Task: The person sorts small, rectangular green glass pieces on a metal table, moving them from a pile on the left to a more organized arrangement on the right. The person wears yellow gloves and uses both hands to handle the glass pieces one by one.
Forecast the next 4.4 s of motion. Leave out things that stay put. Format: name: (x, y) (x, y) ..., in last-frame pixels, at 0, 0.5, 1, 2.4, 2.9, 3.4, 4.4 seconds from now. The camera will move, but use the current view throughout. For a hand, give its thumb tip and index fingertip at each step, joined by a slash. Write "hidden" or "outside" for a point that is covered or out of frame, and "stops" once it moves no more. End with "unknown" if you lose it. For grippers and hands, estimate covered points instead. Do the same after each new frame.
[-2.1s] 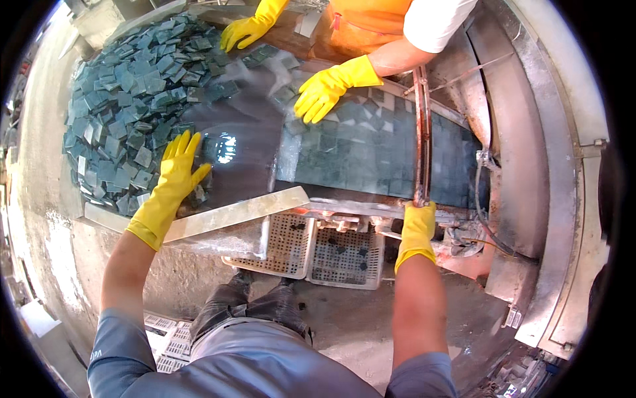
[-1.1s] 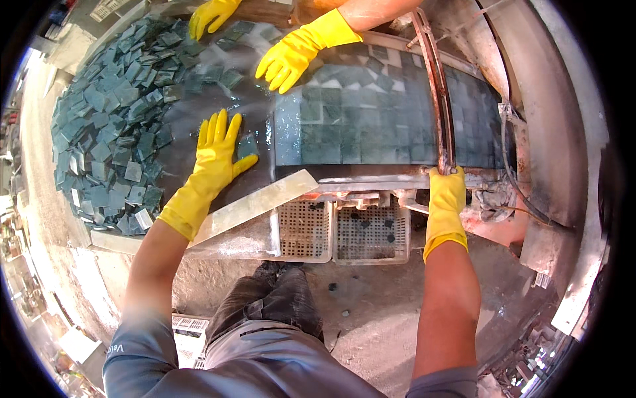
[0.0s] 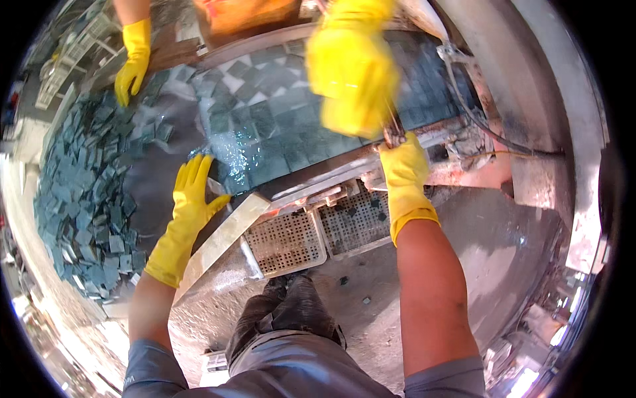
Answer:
left hand: (226, 198)/(214, 159) (235, 194)/(229, 154) (229, 178)/(221, 151) (159, 159)/(152, 142) (170, 156)/(146, 138) (192, 172)/(169, 148) (217, 194)/(211, 158)
right hand: (386, 144)/(402, 140) (381, 144)/(398, 142) (375, 144)/(387, 136) (370, 141)/(377, 139) (385, 147)/(403, 139) (385, 146)/(403, 138) (381, 145)/(398, 141)

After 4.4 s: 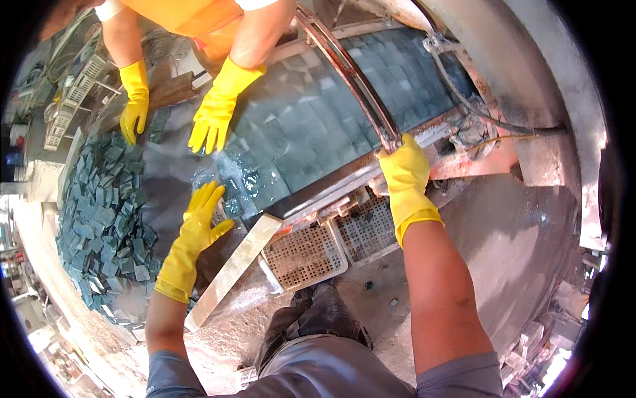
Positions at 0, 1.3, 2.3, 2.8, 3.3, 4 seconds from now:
left hand: (232, 218)/(222, 185) (241, 210)/(238, 189) (175, 203)/(152, 190) unknown
right hand: (382, 149)/(399, 141) (382, 152)/(403, 140) (381, 149)/(403, 135) (370, 144)/(377, 138) (366, 150)/(370, 147) (393, 140)/(408, 132)

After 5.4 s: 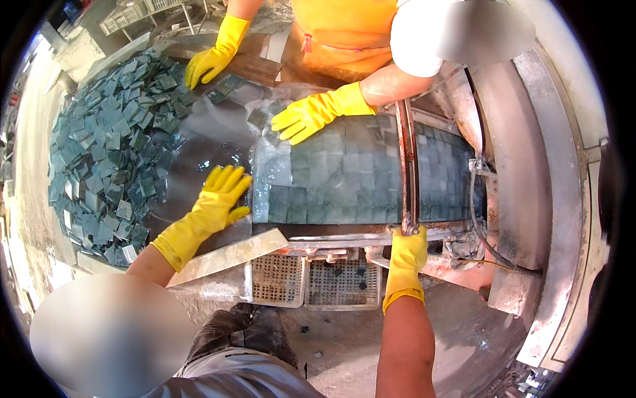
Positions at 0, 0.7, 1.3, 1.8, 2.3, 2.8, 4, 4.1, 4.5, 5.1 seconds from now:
green glass tile: hidden hidden hidden hidden hidden hidden hidden hidden (209, 210) (219, 187)
left hand: (244, 206)/(244, 173) (284, 176)/(275, 144) (290, 183)/(292, 152) (287, 187)/(285, 154) (178, 177)/(166, 154) (254, 223)/(258, 194) (233, 206)/(236, 183) (247, 205)/(250, 187) (267, 245)/(276, 230) (219, 195)/(220, 178)

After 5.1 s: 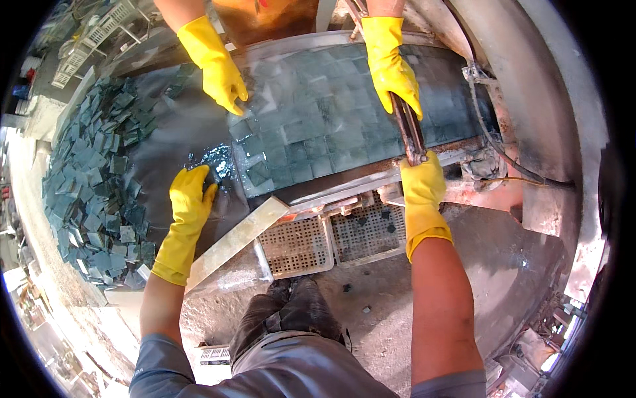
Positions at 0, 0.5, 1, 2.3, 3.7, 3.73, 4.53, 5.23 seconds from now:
left hand: (213, 185)/(207, 168) (245, 191)/(247, 176) (227, 190)/(226, 183) (241, 191)/(236, 160) (244, 167)/(242, 147) (244, 170)/(244, 151) (245, 169)/(240, 140) (264, 159)/(261, 159)
right hand: (405, 159)/(422, 155) (391, 155)/(400, 152) (373, 158)/(378, 157) (411, 165)/(430, 158) (409, 163)/(426, 157) (410, 163)/(427, 157) (408, 163)/(427, 157) (407, 158)/(426, 148)

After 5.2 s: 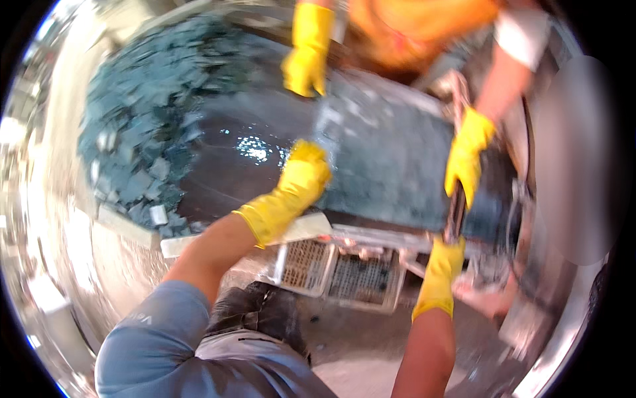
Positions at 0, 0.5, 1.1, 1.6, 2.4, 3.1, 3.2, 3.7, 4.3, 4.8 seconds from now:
bunch of green glass tiles: hidden hidden (203, 128) (235, 168) (251, 155) (258, 153) (258, 154) (252, 150) (254, 153) (260, 153)
left hand: (324, 174)/(322, 172) (312, 200)/(318, 176) (224, 143)/(208, 122) (236, 138)/(219, 118) (308, 190)/(306, 156) (298, 206)/(304, 177) (299, 208)/(306, 180) (305, 166)/(316, 144) (297, 195)/(312, 160) (285, 170)/(289, 137)

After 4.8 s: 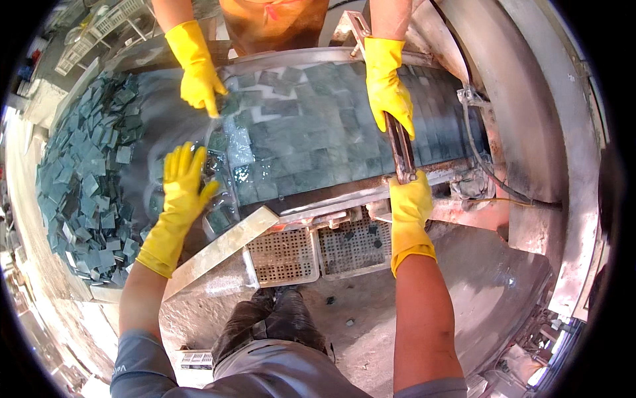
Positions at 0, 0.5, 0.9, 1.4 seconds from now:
left hand: (214, 181)/(202, 150) (229, 158)/(225, 143) (218, 178)/(221, 158) (222, 179)/(229, 163)

